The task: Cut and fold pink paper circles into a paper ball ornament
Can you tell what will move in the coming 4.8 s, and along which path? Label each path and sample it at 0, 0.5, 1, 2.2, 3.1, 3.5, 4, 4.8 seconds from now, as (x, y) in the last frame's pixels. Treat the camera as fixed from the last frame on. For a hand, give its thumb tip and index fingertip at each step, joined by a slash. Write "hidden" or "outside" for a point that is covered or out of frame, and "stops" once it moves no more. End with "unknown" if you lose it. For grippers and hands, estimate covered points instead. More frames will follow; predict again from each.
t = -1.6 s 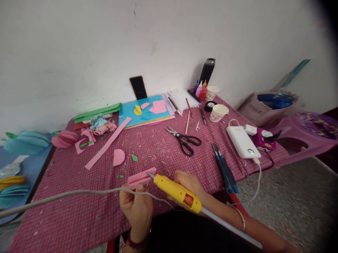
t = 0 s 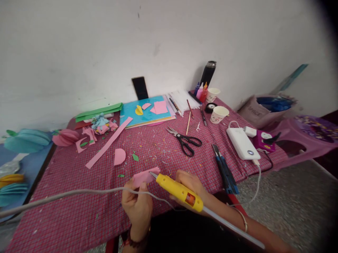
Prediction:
yellow hot glue gun: (178, 192) (181, 187) (178, 193) (186, 184) (190, 171) (188, 171) (188, 172) (184, 175)
stack of folded pink paper circles: (144, 177) (147, 178) (147, 176) (144, 172) (145, 174) (148, 174) (151, 173) (151, 175)
left hand: (144, 181)/(140, 183) (149, 182)/(146, 184) (146, 183)/(144, 185) (144, 177)/(142, 178) (145, 176)/(142, 175) (147, 178)/(144, 174) (149, 178)/(148, 176) (150, 176)/(151, 178)
right hand: (169, 196)/(178, 192) (174, 200)/(181, 193) (168, 196)/(177, 193) (174, 193)/(176, 190) (180, 181)/(177, 179) (180, 185)/(175, 183) (180, 185)/(175, 184) (178, 188)/(172, 188)

